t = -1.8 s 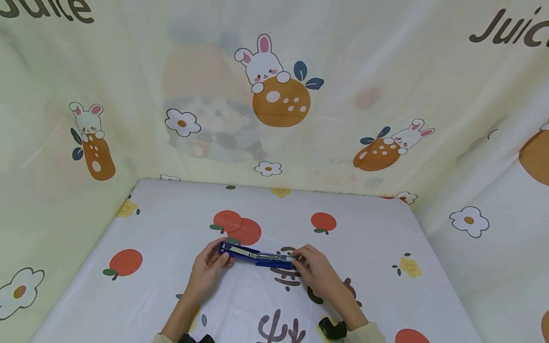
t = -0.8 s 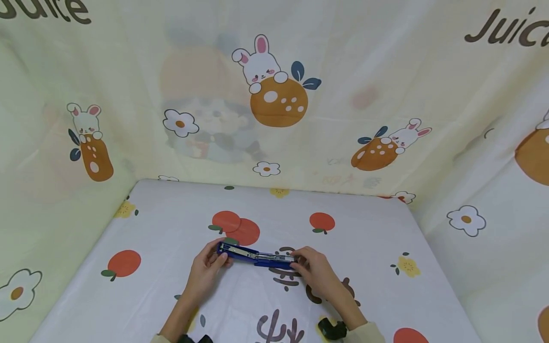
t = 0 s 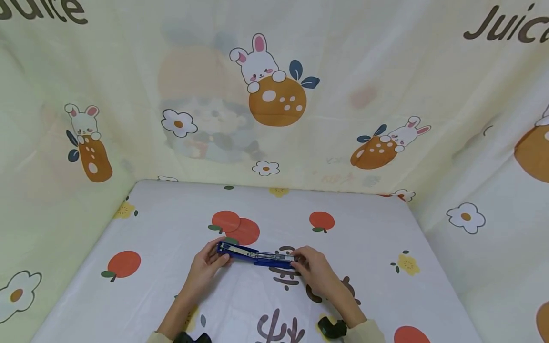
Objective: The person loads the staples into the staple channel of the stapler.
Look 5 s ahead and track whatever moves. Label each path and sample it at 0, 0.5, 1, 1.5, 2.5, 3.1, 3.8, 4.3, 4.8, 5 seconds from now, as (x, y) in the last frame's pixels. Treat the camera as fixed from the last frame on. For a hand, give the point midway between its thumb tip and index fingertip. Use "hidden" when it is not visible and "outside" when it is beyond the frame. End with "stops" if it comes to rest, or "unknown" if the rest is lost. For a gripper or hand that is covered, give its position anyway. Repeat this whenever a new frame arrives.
blue stapler: (256, 257) (257, 257) (258, 258) (260, 257) (265, 256) (269, 256) (270, 256) stops
left hand: (238, 244) (240, 246) (243, 245) (250, 243) (261, 244) (265, 244) (266, 245) (270, 245) stops

